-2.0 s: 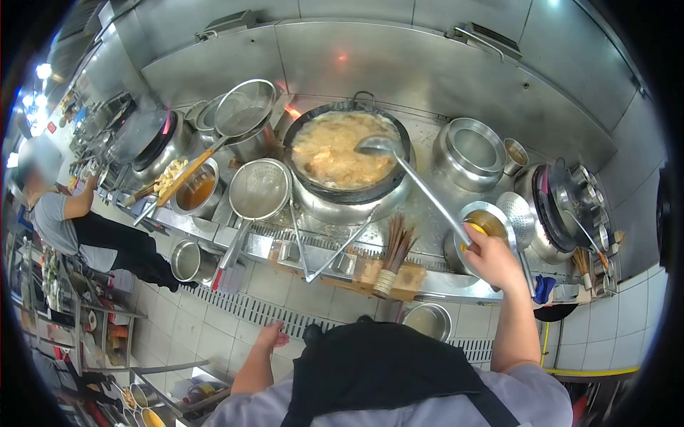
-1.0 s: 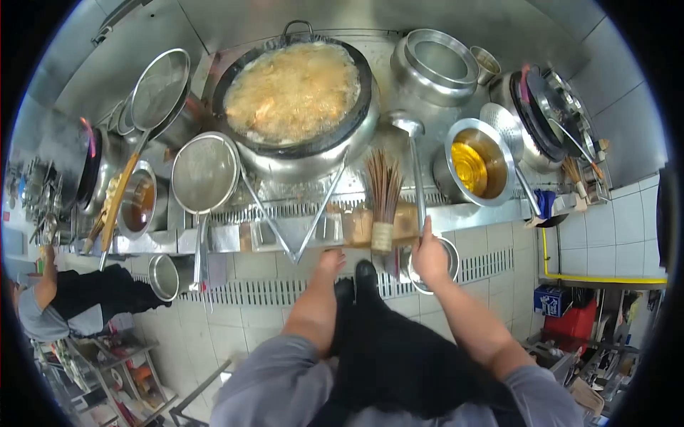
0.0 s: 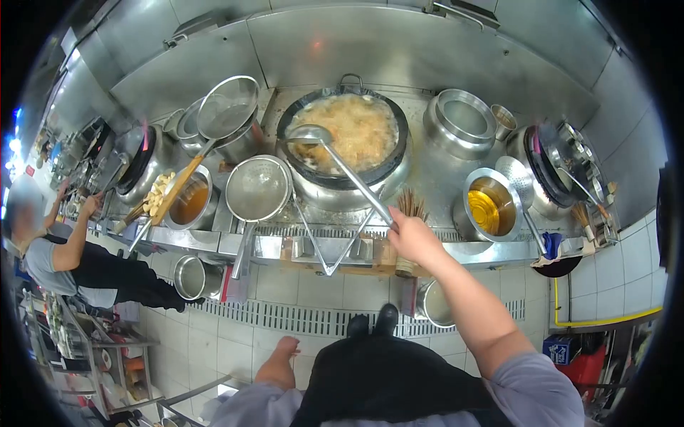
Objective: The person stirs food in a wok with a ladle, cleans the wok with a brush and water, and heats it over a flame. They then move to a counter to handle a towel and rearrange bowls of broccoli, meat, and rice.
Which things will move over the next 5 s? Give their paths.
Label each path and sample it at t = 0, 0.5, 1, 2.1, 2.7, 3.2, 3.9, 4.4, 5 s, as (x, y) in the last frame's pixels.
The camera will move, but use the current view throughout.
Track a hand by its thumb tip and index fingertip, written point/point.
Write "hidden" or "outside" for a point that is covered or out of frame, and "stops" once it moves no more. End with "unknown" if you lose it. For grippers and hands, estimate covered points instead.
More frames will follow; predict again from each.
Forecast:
steel ladle with brown wooden grip: (346, 171) (374, 138) (448, 205) (443, 242) stops
steel ladle with orange wooden grip: (581, 186) (581, 186) (581, 186) (581, 186) (581, 186) (581, 186) (596, 186) (582, 195) (573, 188)
left hand: (297, 340)/(298, 343) (290, 337)/(291, 339) (289, 339)/(290, 340) (456, 343)/(448, 343) (569, 283)/(561, 286) (597, 215)/(595, 202) (590, 204)/(585, 205) (594, 206)/(584, 208) (578, 208)/(571, 200)
right hand: (391, 231)/(391, 214) (393, 196)/(397, 180) (436, 264)/(449, 248) (522, 391)/(520, 389) (567, 313)/(562, 311) (606, 208)/(598, 210) (605, 209)/(603, 205) (589, 234)/(587, 223) (601, 226)/(597, 229)

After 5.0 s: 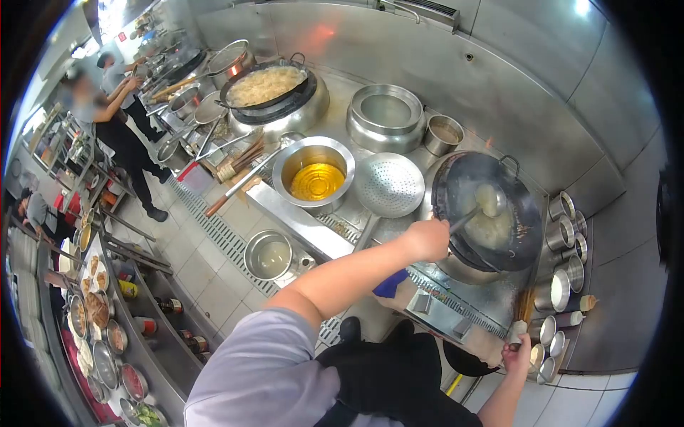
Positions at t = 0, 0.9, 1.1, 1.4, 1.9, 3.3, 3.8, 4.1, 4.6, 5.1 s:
steel ladle with orange wooden grip: (464, 221) (466, 227) (460, 231) (470, 228) (478, 229) (424, 191) (390, 201) (376, 227) stops
bamboo wok brush: (523, 315) (536, 217) (487, 218) (492, 208) (504, 218) (533, 189) (469, 213) (463, 214) (482, 176) (473, 209)
left hand: (439, 242)/(440, 228) (440, 240)/(439, 237) (437, 248)/(433, 239) (448, 250)/(444, 240) (456, 250)/(457, 240) (394, 256)/(383, 259) (371, 269)/(366, 264) (361, 280)/(351, 276) (368, 278)/(363, 259) (352, 293)/(331, 274)
right hand: (520, 334)/(514, 335) (548, 259)/(557, 238) (516, 241)/(510, 223) (520, 228)/(515, 217) (529, 233)/(527, 226) (531, 247)/(550, 217) (494, 231)/(492, 227) (500, 220)/(495, 217) (501, 195)/(499, 195) (497, 227)/(495, 227)

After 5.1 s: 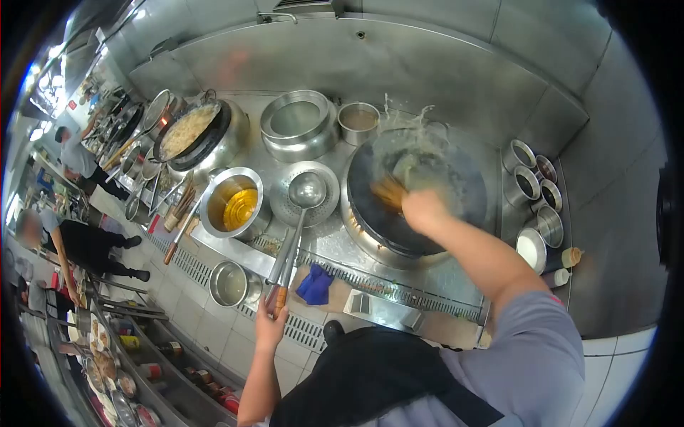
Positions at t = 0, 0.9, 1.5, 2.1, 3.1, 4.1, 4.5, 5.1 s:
black wok with loop handles: (417, 190) (417, 190) (417, 190) (417, 190) (417, 190) (417, 190) (420, 191) (421, 212)
bamboo wok brush: (392, 194) (435, 221) (436, 213) (432, 154) (395, 155) (395, 203) (467, 121) (503, 268)
left hand: (283, 307)/(261, 293) (279, 366)/(271, 366) (276, 365)/(270, 364) (274, 373)/(268, 374) (281, 378)/(274, 378) (357, 295)/(354, 289) (419, 263)/(416, 250) (422, 294)/(406, 292)
right hand: (413, 209)/(414, 209) (444, 248)/(444, 244) (446, 236)/(446, 232) (435, 185)/(435, 185) (411, 177)/(410, 179) (413, 224)/(414, 225) (479, 151)/(482, 141) (534, 301)/(529, 272)

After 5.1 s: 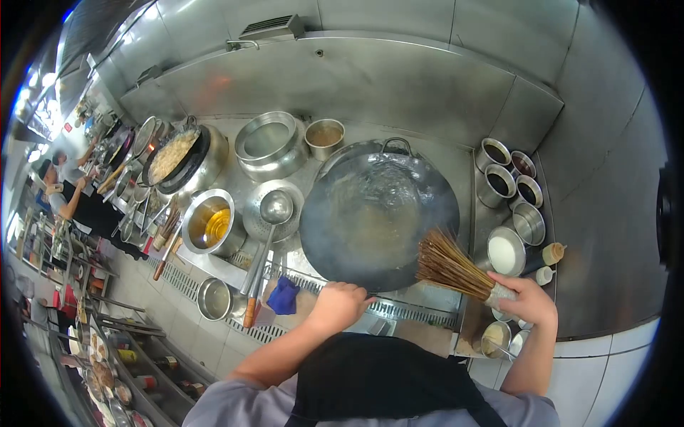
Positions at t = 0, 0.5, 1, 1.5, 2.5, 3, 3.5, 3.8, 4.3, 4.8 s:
steel ladle with orange wooden grip: (266, 251) (266, 251) (266, 251) (266, 251) (265, 257) (282, 235) (274, 93) (263, 85) (271, 128) (273, 154)
black wok with loop handles: (379, 221) (370, 204) (345, 142) (376, 214) (380, 194) stops
bamboo wok brush: (462, 272) (467, 241) (433, 306) (439, 291) (436, 280) stops
perforated steel skimmer: (274, 212) (274, 212) (274, 212) (274, 212) (274, 212) (274, 212) (266, 218) (262, 218) (260, 219) (262, 196)
steel swivel faucet: (244, 43) (244, 43) (244, 43) (244, 43) (244, 43) (244, 43) (244, 43) (235, 45) stops
left hand: (372, 301)/(356, 300) (367, 270)/(345, 271) (320, 155)/(314, 170) (386, 286)/(372, 286) (255, 321)/(242, 310) (244, 296)/(242, 288) (262, 285)/(259, 291) (261, 283)/(261, 289) (255, 267)/(267, 276) (263, 238)/(260, 244)
right hand: (497, 306)/(489, 274) (499, 305)/(501, 263) (433, 351)/(447, 324) (441, 335)/(445, 314) (371, 355)/(378, 349) (284, 276)/(282, 279) (249, 120)/(249, 125) (238, 119)/(241, 122) (262, 158)/(263, 163) (263, 162)/(264, 165)

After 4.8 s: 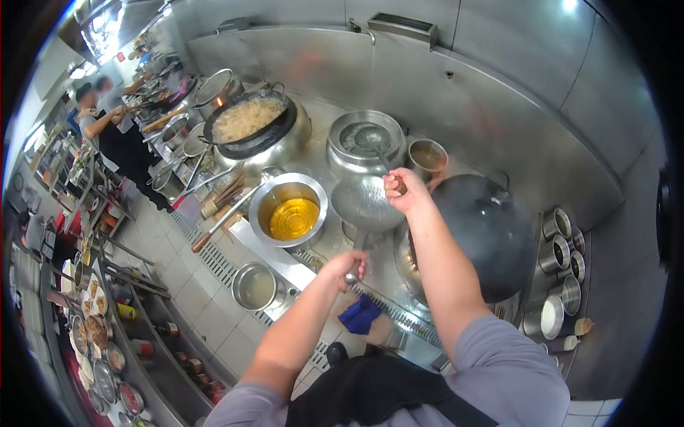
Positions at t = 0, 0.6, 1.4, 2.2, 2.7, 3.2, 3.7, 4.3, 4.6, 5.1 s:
steel ladle with orange wooden grip: (384, 161) (416, 176) (409, 163) (505, 228) (393, 153) (415, 124) (397, 132) (406, 163) (468, 203) (543, 278)
perforated steel skimmer: (367, 204) (357, 193) (361, 230) stops
left hand: (366, 253)/(362, 258) (346, 256)/(343, 258) (340, 291)/(339, 289) (287, 321)/(286, 322) (276, 366)/(273, 365) (263, 395)/(260, 395) (263, 380)/(263, 381) (265, 390)/(262, 391) (280, 344)/(274, 357) (427, 336)/(430, 334)
right hand: (391, 172)/(392, 176) (426, 222)/(430, 227) (420, 180)/(416, 184) (511, 282)/(510, 283) (389, 178)/(389, 180) (410, 134)/(408, 138) (402, 168)/(402, 166) (411, 175)/(410, 177) (478, 231)/(472, 232) (531, 325)/(530, 328)

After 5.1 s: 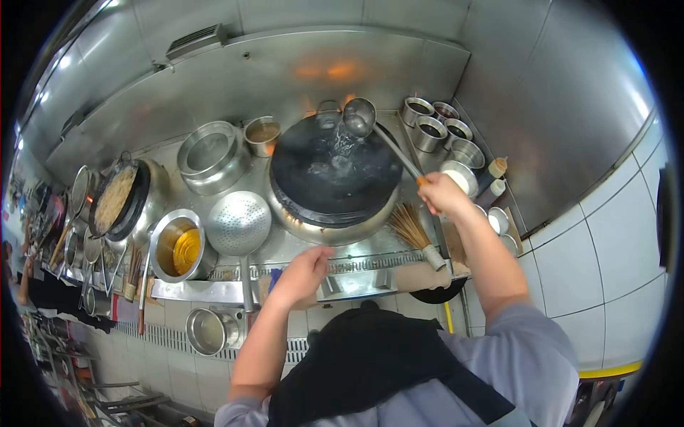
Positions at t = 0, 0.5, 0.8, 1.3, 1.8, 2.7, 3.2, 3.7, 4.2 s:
steel ladle with orange wooden grip: (391, 145) (442, 223) (437, 235) (433, 239) stops
bamboo wok brush: (416, 235) (416, 235) (416, 235) (420, 229) (405, 174) (303, 198) (312, 147) (307, 160) (311, 169)
left hand: (327, 261)/(331, 259) (371, 216)/(357, 222) (370, 215)/(356, 223) (366, 215)/(355, 222) (358, 232)/(355, 210) (356, 234)/(351, 212) (356, 231)/(352, 211) (353, 234)/(350, 213) (351, 236)/(348, 212)
right hand: (420, 191)/(422, 193) (455, 283)/(459, 267) (448, 288)/(451, 270) (430, 253)/(437, 231) (436, 198)/(433, 170) (340, 185)/(326, 182) (332, 154)/(333, 151) (328, 163)/(328, 162) (330, 172)/(333, 171)

